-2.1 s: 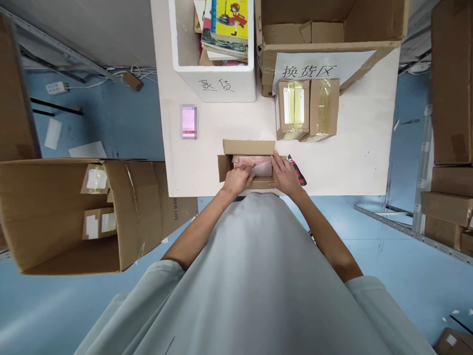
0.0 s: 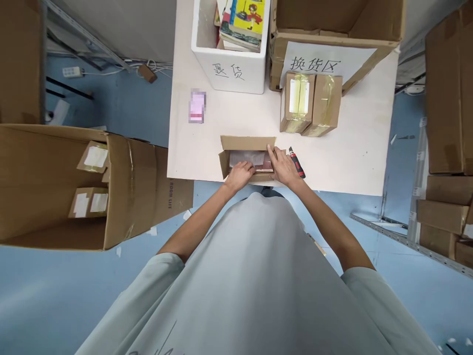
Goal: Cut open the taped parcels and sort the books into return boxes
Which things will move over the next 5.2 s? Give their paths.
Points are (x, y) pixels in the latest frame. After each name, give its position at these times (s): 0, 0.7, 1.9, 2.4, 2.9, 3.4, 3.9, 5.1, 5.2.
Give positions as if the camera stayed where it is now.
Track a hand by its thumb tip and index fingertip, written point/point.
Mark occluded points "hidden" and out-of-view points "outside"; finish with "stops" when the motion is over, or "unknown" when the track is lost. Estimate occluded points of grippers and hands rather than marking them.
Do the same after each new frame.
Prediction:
open small cardboard box: (249, 160) (252, 147) (238, 155) stops
pink paperback book: (251, 162) (259, 149) (238, 114) (232, 124) (238, 120) (243, 127) (244, 136) (258, 142) (261, 142)
left hand: (250, 171)/(254, 174) (245, 147)/(253, 152) (232, 138)/(239, 126) (205, 123)/(211, 123) (210, 115)/(212, 113) (212, 112)/(205, 118) (214, 117)/(216, 119) (252, 163)/(263, 165) (254, 158)/(261, 155)
right hand: (269, 173)/(267, 145) (265, 153)/(264, 142) (221, 127)/(231, 124) (237, 118)/(241, 119) (246, 117)/(247, 118) (259, 121)/(263, 114) (261, 128)/(263, 124) unknown

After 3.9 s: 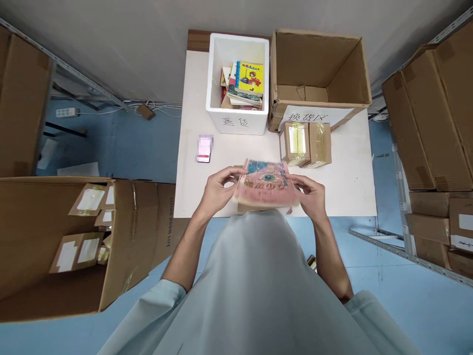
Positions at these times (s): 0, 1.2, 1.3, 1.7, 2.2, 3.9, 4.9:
open small cardboard box: (263, 209) (263, 209) (263, 209) (263, 209) (263, 209) (255, 208) outside
pink paperback book: (266, 185) (272, 183) (274, 181) (257, 178) (250, 183) (249, 75) (249, 75)
left hand: (248, 180)/(246, 177) (272, 206)/(281, 206) (275, 203)/(280, 199) (241, 177)/(239, 172) (236, 179)/(240, 178) (234, 193)/(239, 191) outside

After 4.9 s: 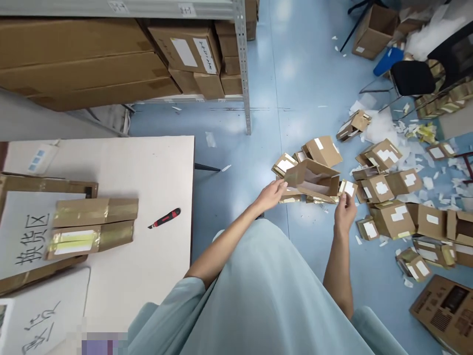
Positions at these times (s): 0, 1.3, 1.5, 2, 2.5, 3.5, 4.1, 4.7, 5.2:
taped parcel with white labels: (90, 240) (90, 240) (86, 241) (99, 245) (114, 269) (156, 273) (160, 276) (150, 290) (160, 281)
left hand: (287, 184)/(288, 183) (99, 272)/(102, 266) (95, 255)/(105, 254) (97, 243)/(114, 242) (98, 296)/(126, 286) (153, 309)/(151, 303) (158, 315)/(159, 309) (132, 338)/(139, 330) (162, 324)/(156, 317)
right hand: (344, 193)/(341, 190) (90, 237)/(100, 235) (81, 240)/(85, 240) (54, 246)/(51, 249) (75, 263)/(85, 258) (149, 276)/(152, 260) (147, 269)/(159, 262) (132, 291)/(143, 275) (156, 277)/(159, 264)

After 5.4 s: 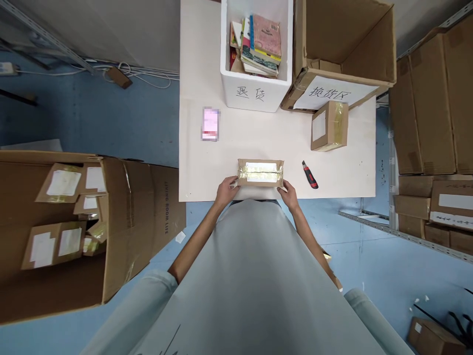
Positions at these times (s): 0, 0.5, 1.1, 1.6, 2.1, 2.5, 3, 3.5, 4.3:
taped parcel with white labels: (260, 173) (263, 178) (280, 177) (282, 169) (278, 164) (280, 163) (285, 174) (282, 159) (280, 168)
left hand: (238, 186)/(240, 176) (243, 178)/(243, 175) (283, 196)/(284, 185) (266, 182)/(266, 175) (254, 178)/(252, 179) (261, 176)/(255, 176) (270, 191)/(266, 187) (262, 177)/(261, 172) (311, 140)/(307, 132)
right hand: (277, 186)/(277, 178) (281, 177)/(281, 175) (297, 183)/(294, 186) (296, 177)/(294, 176) (292, 182)/(284, 176) (298, 173)/(293, 166) (303, 185)/(302, 183) (295, 179)/(294, 178) (341, 143)/(341, 141)

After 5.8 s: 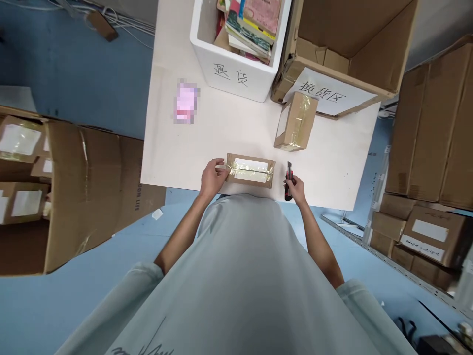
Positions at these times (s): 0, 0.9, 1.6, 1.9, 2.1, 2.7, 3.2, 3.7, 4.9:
red and black utility knife: (288, 180) (244, 172) (243, 172) (267, 177) (273, 178) (240, 169) (283, 176) (284, 184) (280, 187)
left hand: (228, 169)/(225, 161) (229, 173)/(235, 166) (229, 173)/(233, 165) (228, 172)/(232, 164) (228, 172)/(231, 164) (229, 172)/(231, 164) (229, 172)/(232, 164) (229, 172)/(231, 165) (271, 182)/(276, 170)
right hand: (286, 179)/(286, 180) (243, 175)/(244, 172) (252, 176)/(247, 172) (278, 180)/(272, 176) (285, 182)/(274, 176) (251, 172)/(244, 169) (293, 178)/(286, 177) (284, 185)/(280, 181) (282, 192)/(280, 189)

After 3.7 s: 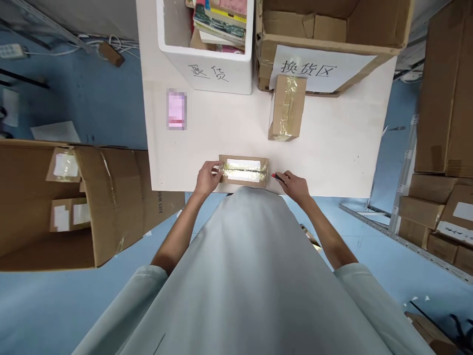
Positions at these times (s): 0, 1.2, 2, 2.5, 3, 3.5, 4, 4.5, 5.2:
taped parcel with white labels: (243, 171) (246, 171) (248, 171) (249, 171) (249, 173) (252, 166) (258, 173) (263, 169) (254, 167)
red and black utility knife: (279, 177) (273, 181) (264, 186) (231, 182) (237, 188) (243, 195) (294, 181) (303, 176) (293, 171)
left hand: (221, 172)/(224, 164) (266, 177)/(271, 163) (232, 161)/(234, 155) (228, 163)/(230, 158) (228, 164)/(231, 161) (226, 163)/(231, 159) (261, 181)/(255, 154) (266, 183)/(272, 146) (271, 188)/(269, 148)
right hand: (279, 179)/(277, 175) (275, 186)/(275, 183) (265, 192)/(264, 187) (230, 184)/(233, 179) unknown

